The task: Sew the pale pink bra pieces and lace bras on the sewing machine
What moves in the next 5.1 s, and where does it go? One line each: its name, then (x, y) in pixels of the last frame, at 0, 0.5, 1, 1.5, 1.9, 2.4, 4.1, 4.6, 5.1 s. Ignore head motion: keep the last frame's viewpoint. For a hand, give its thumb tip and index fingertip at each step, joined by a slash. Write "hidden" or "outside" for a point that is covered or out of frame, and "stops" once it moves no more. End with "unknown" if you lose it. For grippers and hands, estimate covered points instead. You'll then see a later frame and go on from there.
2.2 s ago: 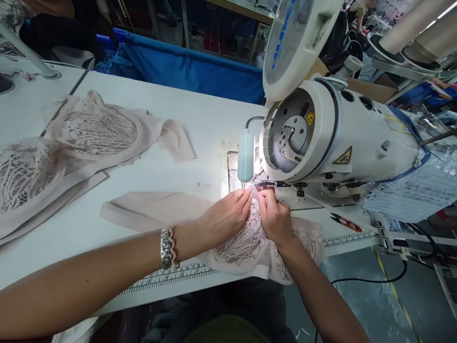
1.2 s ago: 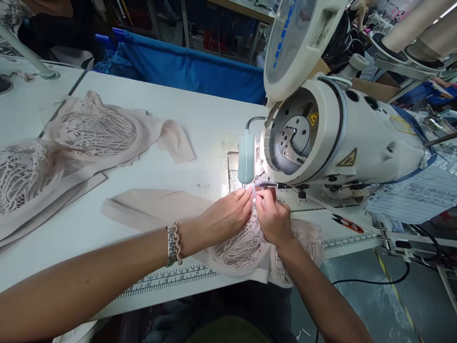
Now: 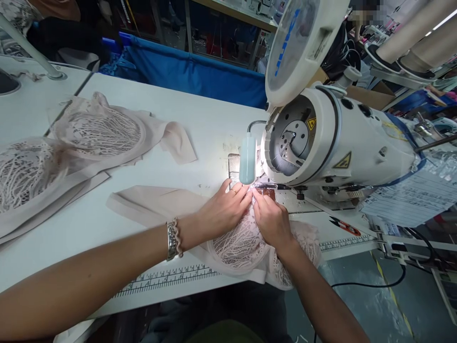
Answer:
pale pink lace bra: (256, 245) (258, 241) (252, 229) (251, 237) (252, 229) (253, 231) (251, 221) stops
left hand: (244, 203)/(250, 196) (242, 217)/(253, 208) (238, 198)/(243, 206) (247, 218)/(250, 215) (244, 217)/(243, 220) (246, 218)/(247, 218) (251, 213)/(246, 212) (249, 213)/(243, 206) (251, 216)/(241, 209)
right hand: (258, 199)/(252, 190) (260, 198)/(256, 196) (258, 193)/(251, 192) (264, 222)/(268, 232) (269, 206)/(262, 195) (290, 200)/(289, 206) (265, 200)/(253, 190) (266, 197)/(252, 193) (262, 201)/(263, 204)

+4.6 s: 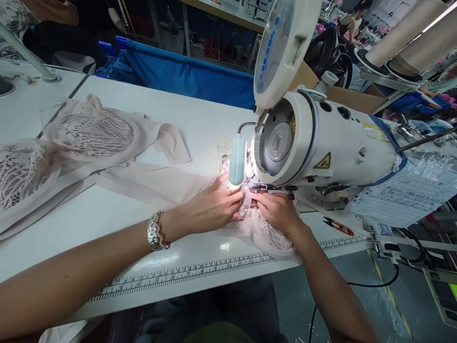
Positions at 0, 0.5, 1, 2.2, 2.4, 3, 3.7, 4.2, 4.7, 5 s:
pale pink lace bra: (245, 219) (246, 221) (247, 221) (249, 215) (248, 215) (245, 203) (244, 197) stops
left hand: (242, 213)/(237, 207) (244, 217)/(235, 210) (244, 215)/(238, 208) (245, 212)/(239, 206) (246, 215)/(241, 204) (243, 206)/(241, 195) (233, 193)/(241, 197) (233, 190)/(236, 196) (238, 213)/(245, 195) (235, 210)/(245, 195)
right hand: (259, 198)/(246, 194) (256, 202)/(257, 205) (261, 205)/(249, 198) (269, 205)/(253, 201) (269, 204)/(252, 200) (262, 196)/(248, 191) (265, 199)/(250, 191) (263, 189)/(259, 194) (259, 193)/(264, 199) (265, 198)/(251, 192)

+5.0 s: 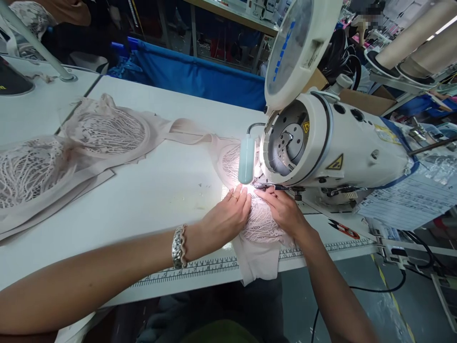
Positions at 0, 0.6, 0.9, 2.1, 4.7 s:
pale pink lace bra: (248, 193) (247, 194) (247, 193) (242, 189) (225, 180)
left hand: (241, 209)/(251, 195) (235, 195)/(250, 195) (234, 189)/(249, 192) (247, 210)/(257, 210) (244, 200)/(246, 205)
right hand: (270, 198)/(256, 192) (269, 198)/(253, 190) (269, 198)/(254, 190) (268, 199)/(255, 200) (269, 202)/(259, 209)

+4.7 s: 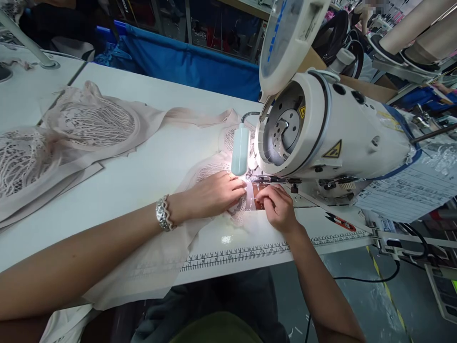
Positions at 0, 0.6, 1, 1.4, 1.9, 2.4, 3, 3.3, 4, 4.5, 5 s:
pale pink lace bra: (220, 173) (220, 168) (219, 165) (220, 162) (218, 152) (214, 146) (220, 134) stops
pale pink lace bra: (57, 141) (57, 141) (57, 141) (57, 141) (57, 141) (57, 141) (28, 157) outside (225, 245) (225, 243) (230, 245)
left hand: (239, 193)/(242, 199) (238, 188)/(239, 194) (241, 193)/(244, 195) (235, 193)/(248, 200) (233, 185)/(249, 190) (233, 177)/(240, 180) (53, 176)/(45, 179) outside (191, 230)/(184, 235) (222, 260)/(202, 282) (226, 239)/(225, 243)
right hand: (266, 195)/(255, 202) (263, 193)/(247, 192) (263, 194)/(247, 190) (264, 193)/(249, 193) (265, 192)/(251, 193) (265, 192)/(249, 191) (268, 214)/(256, 215) (263, 218)/(250, 223) (232, 245)/(245, 256) (235, 228)/(241, 245) (236, 241)/(238, 254)

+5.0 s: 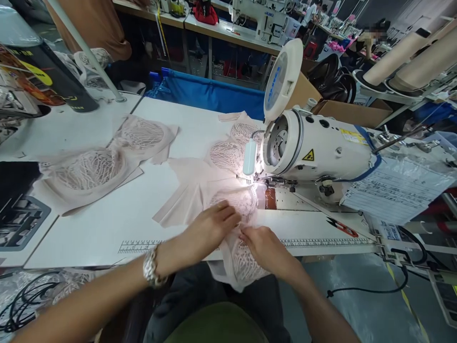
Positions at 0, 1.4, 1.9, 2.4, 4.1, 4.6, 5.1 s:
pale pink lace bra: (239, 232) (259, 233) (259, 232) (259, 232) (253, 226) (252, 223) (254, 220)
left hand: (236, 226)/(235, 232) (258, 214)/(259, 196) (256, 213)/(257, 192) (257, 212)/(255, 191) unknown
right hand: (243, 234)/(245, 245) (260, 194)/(254, 190) (259, 196)/(254, 189) (260, 196)/(255, 188) (264, 212)/(267, 223) (272, 198)/(272, 203) (267, 199)/(259, 192)

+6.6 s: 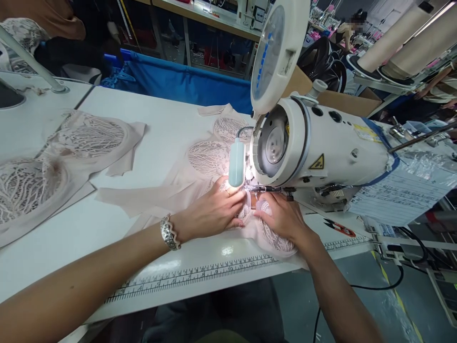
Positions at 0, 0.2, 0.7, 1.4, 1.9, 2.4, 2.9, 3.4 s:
pale pink lace bra: (218, 144) (218, 144) (218, 144) (218, 144) (218, 144) (212, 145) (158, 123) (145, 124)
pale pink lace bra: (246, 221) (248, 219) (247, 211) (248, 208) (246, 203) stops
orange thread snips: (341, 229) (341, 229) (341, 229) (341, 229) (341, 229) (337, 235) (333, 241) (190, 181)
left hand: (247, 225)/(240, 208) (248, 223)/(241, 207) (248, 220)/(245, 202) (247, 216)/(241, 206) (239, 194)/(237, 190) (209, 133)/(197, 140) (63, 59)/(129, 82) (45, 54)/(118, 77)
right hand: (257, 208)/(259, 202) (270, 208)/(257, 201) (268, 201)/(249, 194) (271, 202)/(251, 197) (271, 196)/(265, 188) (325, 212)/(320, 210) (326, 236)/(317, 233) (195, 159)/(193, 169)

